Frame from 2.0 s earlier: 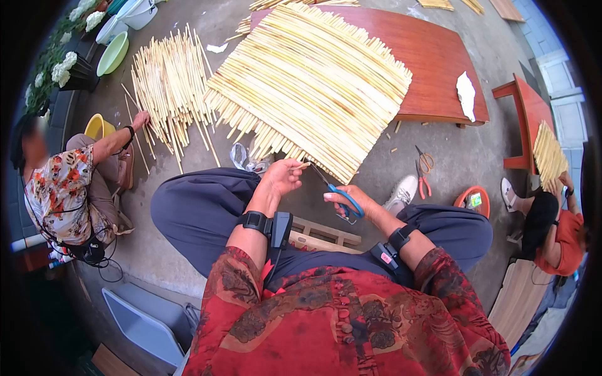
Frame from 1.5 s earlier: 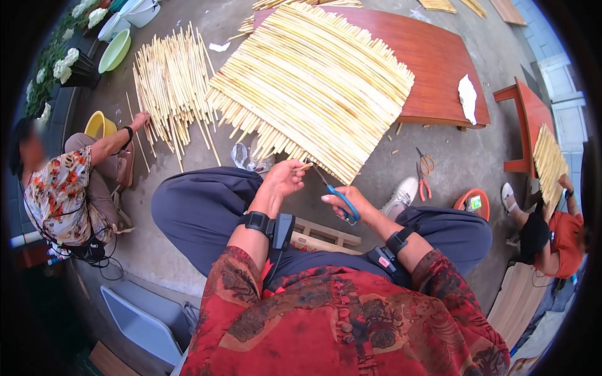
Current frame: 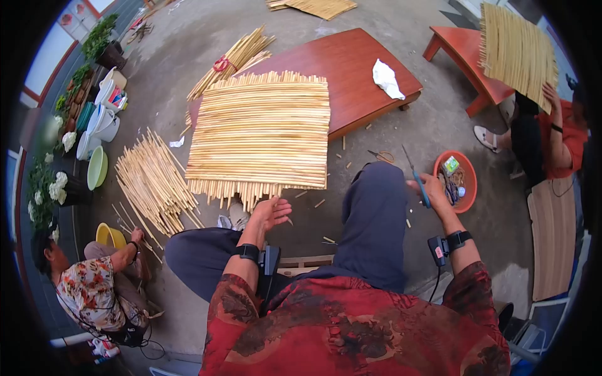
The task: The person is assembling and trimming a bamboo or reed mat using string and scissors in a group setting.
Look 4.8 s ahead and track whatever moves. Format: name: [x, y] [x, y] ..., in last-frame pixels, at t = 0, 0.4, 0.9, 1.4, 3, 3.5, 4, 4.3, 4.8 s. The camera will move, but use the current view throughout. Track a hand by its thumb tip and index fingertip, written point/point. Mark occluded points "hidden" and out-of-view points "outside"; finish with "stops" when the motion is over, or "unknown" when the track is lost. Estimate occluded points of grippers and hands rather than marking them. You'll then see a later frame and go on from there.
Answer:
blue-handled scissors: [419, 181] [383, 198] [421, 181] [425, 183] [409, 195] [400, 186] [400, 186] [400, 186] hidden
stitched reed mat: [262, 134] [259, 133] [254, 134] [255, 134] [253, 131] [257, 129] [254, 133] [230, 151] [230, 151]
left hand: [265, 200]/[275, 207] [260, 204]/[268, 211] [261, 205]/[266, 211] [263, 205]/[267, 211] [258, 209]/[263, 215] [254, 214]/[257, 220] [258, 212]/[260, 215] [235, 219]/[241, 223] [205, 218]/[209, 221]
right hand: [395, 182]/[402, 186] [381, 192]/[385, 194] [426, 179]/[432, 173] [434, 178]/[434, 173] [406, 177]/[409, 177] [486, 206]/[497, 205] [493, 230]/[498, 232] [465, 196]/[463, 200] [242, 247]/[242, 238]

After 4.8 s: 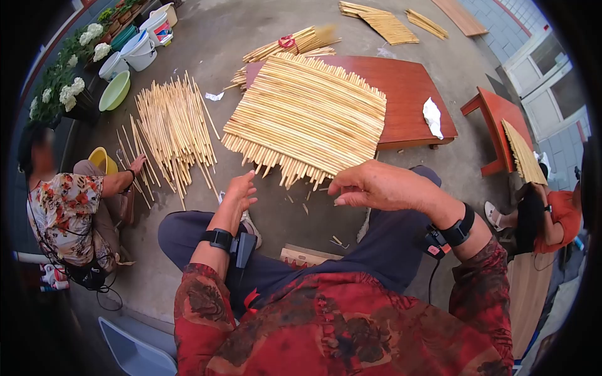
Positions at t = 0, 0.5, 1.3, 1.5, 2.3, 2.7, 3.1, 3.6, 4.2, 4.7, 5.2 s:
stitched reed mat: [309, 117] [304, 118] [318, 118] [322, 108] [330, 126] [328, 121] [330, 106] [330, 70] [338, 107] [339, 127] [337, 126]
left hand: [254, 171]/[249, 177] [278, 178]/[279, 182] [291, 166]/[293, 165] [291, 143]/[294, 140] [334, 196]/[337, 194] [244, 157]/[250, 164] [232, 114]/[247, 113] [230, 77]/[250, 77] [288, 128]/[292, 121] [288, 158]/[289, 147] [281, 157]/[284, 146]
right hand: [343, 201]/[339, 194] [350, 181]/[351, 186] [346, 212]/[346, 204] [362, 176]/[361, 170] [369, 164]/[362, 163] [389, 151]/[384, 150] [405, 127]/[401, 124] [411, 91]/[401, 89] [407, 154]/[384, 149] [307, 165]/[307, 148] [318, 184]/[313, 183]

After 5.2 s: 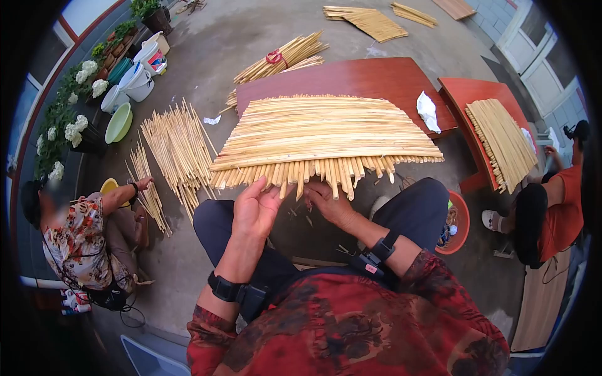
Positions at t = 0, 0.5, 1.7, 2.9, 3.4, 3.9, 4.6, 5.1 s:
stitched reed mat: [323, 137] [317, 146] [310, 139] [324, 153] [325, 152] [337, 96] [327, 58] [333, 56]
needle with white string: hidden hidden hidden hidden hidden [337, 152] [391, 136] [403, 137]
left hand: [264, 177]/[268, 165] [262, 190]/[267, 178] [254, 190]/[261, 180] [271, 237]/[261, 237] [285, 205]/[293, 185] [278, 120]/[287, 105] [260, 61]/[254, 55] [257, 69]/[255, 62]
right hand: [307, 197]/[304, 196] [337, 202]/[331, 199] [362, 178]/[347, 174] [331, 178]/[325, 173] [332, 179]/[331, 172] [375, 196]/[371, 198] [459, 197]/[460, 194] [479, 192]/[478, 195]

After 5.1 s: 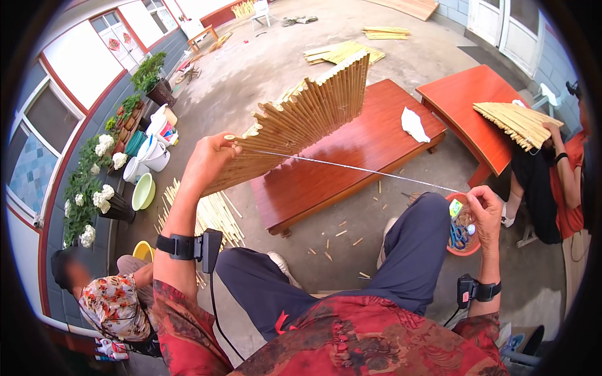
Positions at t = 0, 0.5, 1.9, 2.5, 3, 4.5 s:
stitched reed mat: [296, 120] [316, 128] [310, 122] [312, 118] [313, 117] [316, 186]
needle with white string: [376, 172] [369, 172] [268, 165] [268, 161] [270, 161] hidden
left hand: [238, 151]/[237, 143] [254, 180]/[252, 170] [254, 157]/[248, 155] [255, 155]/[251, 153] [260, 156]/[256, 152] [306, 249]/[302, 223]
right hand: [469, 196]/[469, 199] [481, 159]/[475, 153] [277, 170]/[273, 168] [277, 167]/[271, 164] [279, 169]/[272, 166] [326, 253]/[322, 247]

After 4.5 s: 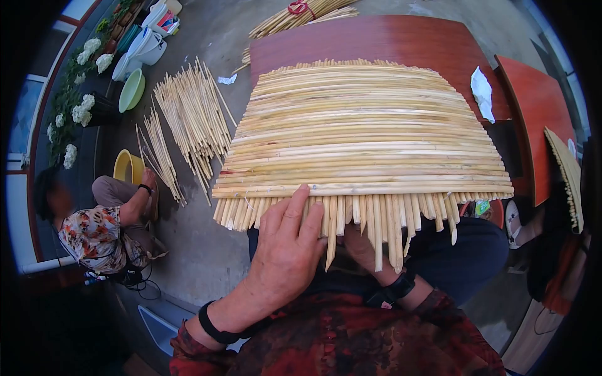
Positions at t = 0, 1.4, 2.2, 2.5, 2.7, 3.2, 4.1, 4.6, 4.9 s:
stitched reed mat: [359, 143] [376, 140] [361, 138] [357, 135] [356, 135] [363, 133] [358, 128] [362, 125] [364, 124]
left hand: [315, 243]/[319, 206] [315, 230]/[322, 194] [316, 234]/[324, 196] [322, 230]/[321, 193] [314, 231]/[324, 194] [314, 220]/[325, 190] [329, 226]/[324, 193] [314, 215]/[315, 185] [314, 210]/[320, 184]
right hand: [337, 225]/[333, 214] [336, 216]/[330, 202] [331, 221]/[336, 195] [331, 216]/[338, 186] [334, 210]/[337, 188] [338, 201]/[342, 180] [332, 210]/[338, 184] [334, 201]/[337, 175] [327, 192]/[332, 168]

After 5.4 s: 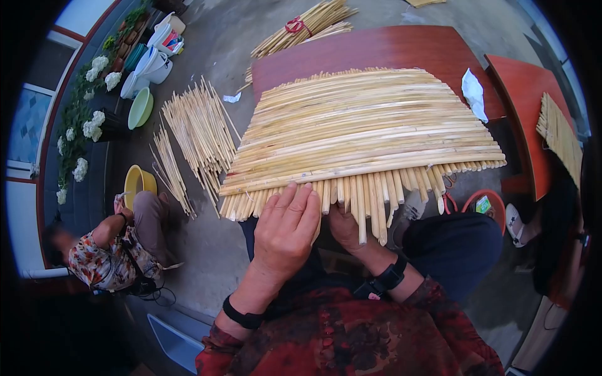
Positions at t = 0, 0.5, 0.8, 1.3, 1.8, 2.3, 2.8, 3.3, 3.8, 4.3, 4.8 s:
stitched reed mat: [357, 135] [369, 132] [369, 137] [371, 136] [369, 134] [382, 65] [308, 20] [301, 7] [296, 11] [288, 11] [290, 8]
needle with white string: hidden hidden hidden hidden hidden [313, 147] [295, 138] [251, 84] [227, 83] [221, 85] [223, 89]
left hand: [312, 213]/[313, 195] [305, 209]/[309, 188] [313, 204]/[313, 189] [315, 202]/[319, 185] [315, 204]/[316, 188] [262, 147]/[252, 139] [203, 56]/[195, 61] [195, 56]/[189, 71] [192, 61]/[188, 74] [189, 65]/[189, 78] [189, 69]/[187, 82]
right hand: [322, 199]/[319, 187] [327, 196]/[329, 183] [339, 189]/[337, 176] [317, 186]/[315, 187] [324, 203]/[322, 197] [346, 167]/[338, 158] [351, 186]/[338, 187] [268, 78]/[257, 84] [248, 87]/[240, 74] [246, 98]/[232, 79] [244, 96]/[230, 75]

